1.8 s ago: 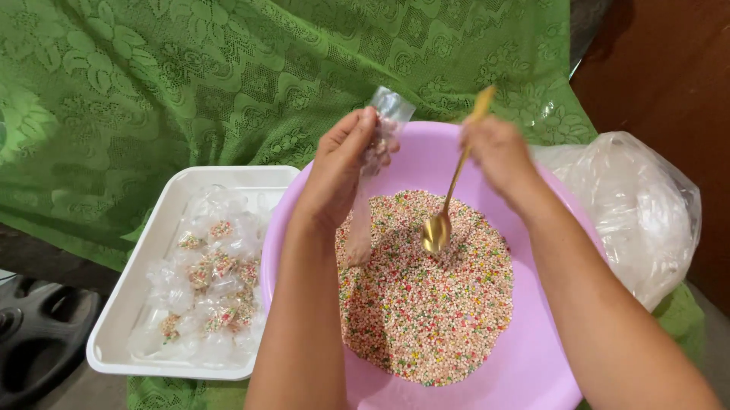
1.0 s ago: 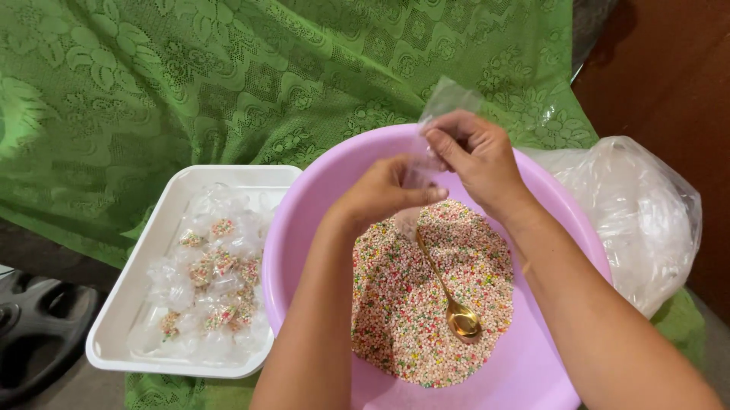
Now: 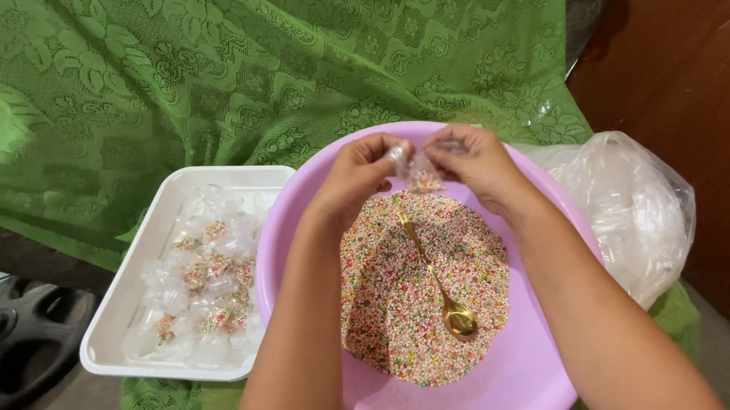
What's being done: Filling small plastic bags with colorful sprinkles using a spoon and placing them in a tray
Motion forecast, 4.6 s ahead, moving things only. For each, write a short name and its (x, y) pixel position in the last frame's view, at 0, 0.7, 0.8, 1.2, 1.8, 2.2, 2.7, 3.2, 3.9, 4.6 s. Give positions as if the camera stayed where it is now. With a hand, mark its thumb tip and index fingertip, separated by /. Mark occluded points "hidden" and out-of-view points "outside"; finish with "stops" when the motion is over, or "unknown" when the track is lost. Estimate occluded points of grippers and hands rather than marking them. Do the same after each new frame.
long gold spoon: (439, 285) (439, 285) (439, 285) (439, 285) (439, 285) (439, 285) (439, 285) (439, 285) (439, 242) (438, 200)
small clear plastic bag: (419, 169) (413, 142) (417, 148) (279, 131) hidden hidden hidden hidden hidden hidden
small clear plastic bag: hidden hidden hidden hidden hidden hidden hidden (424, 180) (368, 216) (359, 194)
bunch of empty clear plastic bags: hidden hidden hidden hidden (685, 263) (532, 170) (394, 191) (388, 209) stops
left hand: (411, 152)/(409, 151) (414, 154)/(408, 148) (425, 166)/(425, 165) (258, 109)/(268, 129) (257, 174)/(241, 167) (440, 147)/(435, 144) (349, 192)/(349, 193) (419, 187)/(418, 181) (391, 160)/(394, 160) (376, 151)/(373, 164)
right hand: (426, 153)/(427, 145) (422, 146)/(428, 143) (426, 150)/(427, 147) (512, 106)/(511, 104) (616, 207)/(604, 191) (451, 146)/(437, 115) (465, 165)/(463, 149) (432, 160)/(432, 147) (404, 234)/(417, 232) (461, 131)/(456, 149)

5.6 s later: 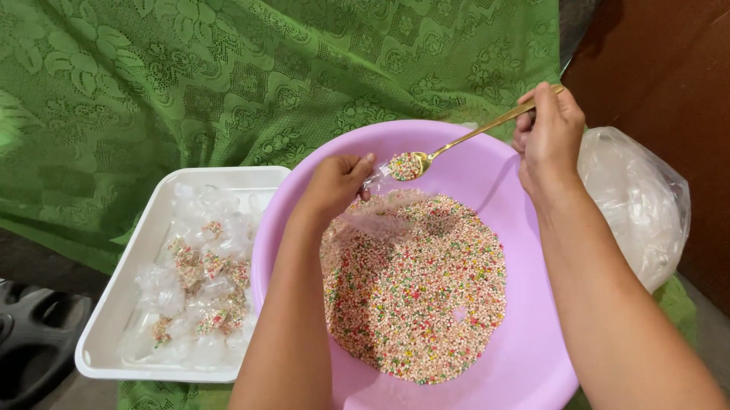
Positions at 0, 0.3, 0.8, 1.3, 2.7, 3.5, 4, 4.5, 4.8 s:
long gold spoon: (462, 139) (450, 131) (480, 105) hidden (443, 202) (429, 188) (477, 139) (449, 128) (500, 102)
small clear plastic bag: (363, 199) (362, 202) (353, 190) (379, 194) (338, 157) (353, 192) (351, 205) (352, 207) (353, 186)
left hand: (372, 159)/(373, 182) (372, 145)/(368, 180) (320, 112)/(364, 143) (355, 118)/(404, 151) (328, 103)/(356, 122) (373, 152)/(371, 166) (367, 158)/(364, 190) (363, 138)/(393, 179) (363, 127)/(376, 142)
right hand: (540, 85)/(523, 98) (531, 75)/(513, 95) (586, 64)/(562, 77) (391, 150)/(396, 146) (459, 103)/(429, 124) (464, 128)/(444, 151) (569, 82)/(532, 103) (529, 90)/(496, 103) (620, 73)/(575, 82)

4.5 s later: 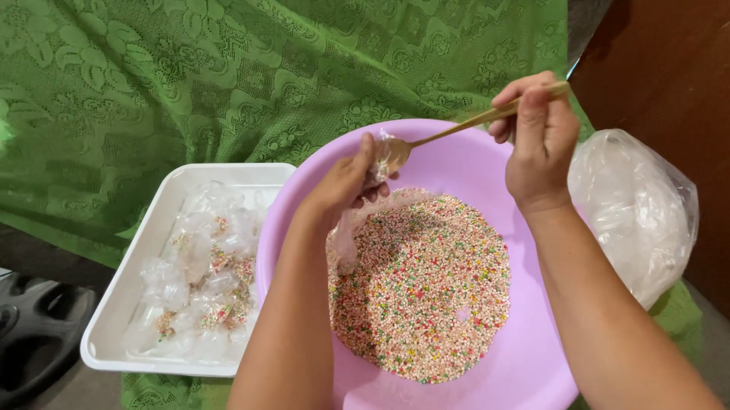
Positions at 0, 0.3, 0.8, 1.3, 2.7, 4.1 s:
long gold spoon: (456, 128) (507, 102) (440, 271) (434, 280) stops
small clear plastic bag: (356, 205) (358, 184) (367, 159) (400, 151) (401, 140) (387, 147)
left hand: (368, 136)/(398, 178) (369, 125)/(382, 140) (357, 120)/(360, 114) (412, 133)/(404, 108) (391, 135)/(382, 129) (372, 121)/(370, 135)
right hand: (537, 90)/(504, 103) (630, 74)/(584, 83) (422, 195)/(430, 217) (392, 181)/(395, 173) (403, 157)/(431, 128) (400, 144)/(397, 144)

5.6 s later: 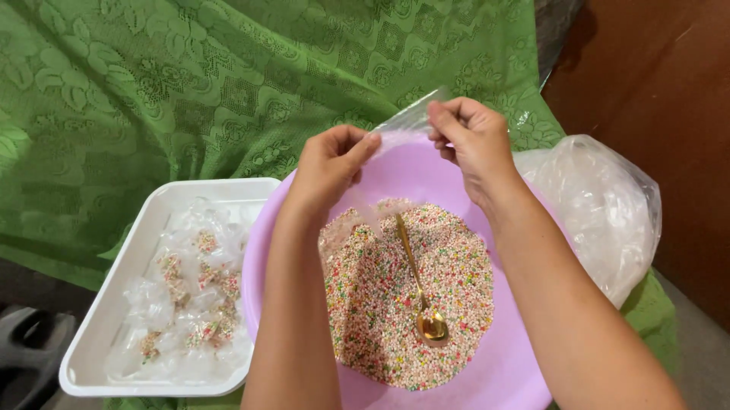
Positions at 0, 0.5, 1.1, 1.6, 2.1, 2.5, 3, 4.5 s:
long gold spoon: (419, 287) (419, 287) (431, 245) (399, 211) (435, 171) (444, 142) (465, 102) (437, 132)
small clear plastic bag: (388, 131) (348, 153) (343, 181) (342, 202) (343, 209) (347, 217) (345, 197) (350, 214)
left hand: (379, 138)/(376, 146) (341, 139)/(352, 143) (358, 132)/(365, 151) (359, 147)/(359, 182) (353, 165)/(355, 187) (364, 171)/(366, 194) (333, 132)/(358, 162) (355, 150)/(364, 188)
right hand: (431, 105)/(433, 117) (394, 185)/(398, 187) (412, 184)/(413, 196) (417, 167)/(413, 183) (485, 117)/(475, 129) (501, 96)/(486, 106) (546, 75)/(520, 83) (506, 81)/(486, 97)

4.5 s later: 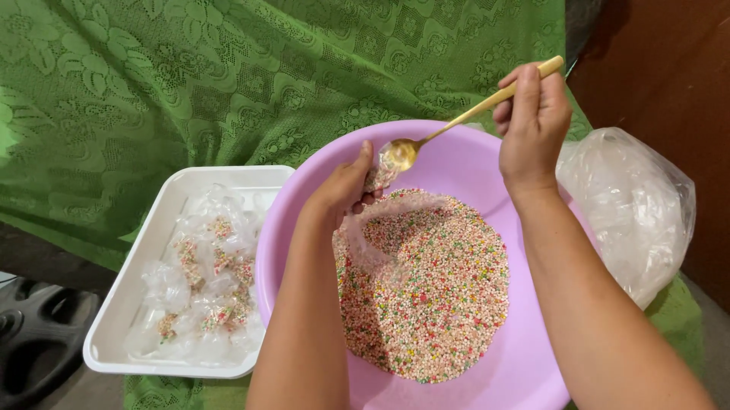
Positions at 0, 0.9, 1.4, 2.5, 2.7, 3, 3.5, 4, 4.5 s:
long gold spoon: (456, 122) (437, 274) (437, 274) (437, 274) (437, 272) (438, 246) (419, 206) (476, 145) (457, 123)
small clear plastic bag: (363, 205) (365, 154) (402, 158) (366, 164) (344, 162) (328, 157) (371, 182) (370, 190) (371, 189)
left hand: (370, 140)/(378, 179) (343, 98)/(388, 127) (392, 139)/(389, 162) (347, 98)/(385, 119) (294, 90)/(347, 104) (294, 84)/(348, 107) (393, 163)/(382, 172) (381, 155)/(375, 190) (379, 138)/(388, 180)
right hand: (532, 69)/(508, 86) (425, 166)/(435, 175) (430, 149)/(427, 145) (420, 192)/(426, 193) (407, 222)/(429, 222) (414, 185)/(419, 190) (435, 149)/(433, 166) (538, 86)/(525, 100) (539, 60)/(512, 82)

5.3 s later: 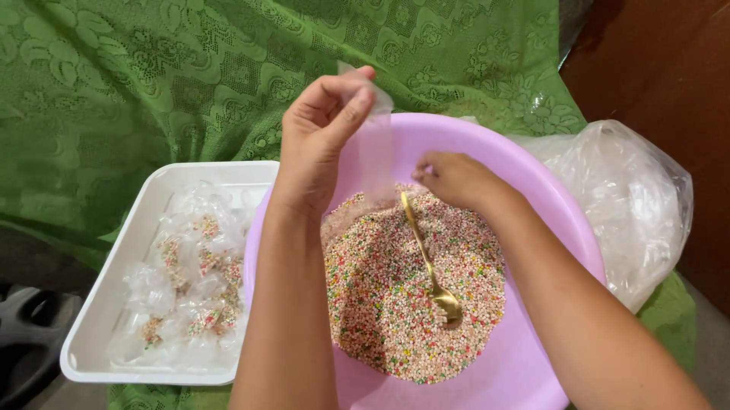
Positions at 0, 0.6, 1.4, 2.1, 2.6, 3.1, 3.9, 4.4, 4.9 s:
small clear plastic bag: (372, 137) (408, 139) (394, 137) (404, 116) (393, 136) (201, 160) hidden hidden hidden
bunch of empty clear plastic bags: (356, 207) (356, 207) (356, 207) (356, 207) (356, 207) (356, 207) (356, 207) (332, 226) (390, 159)
left hand: (371, 99)/(362, 97) (429, 181)/(428, 166) (371, 108)/(376, 120) (396, 124)/(398, 120) (402, 125)/(405, 147) (209, 138)/(190, 145) (250, 242)/(230, 216) (383, 195)/(385, 199) (394, 177)/(387, 168)
right hand: (416, 177)/(416, 175) (412, 106)/(421, 102) (402, 155)/(398, 156) (397, 140)/(402, 140) (407, 134)/(409, 130) (416, 134)/(416, 126) (411, 151)/(409, 145) (416, 149)/(414, 146) (418, 126)/(424, 111)

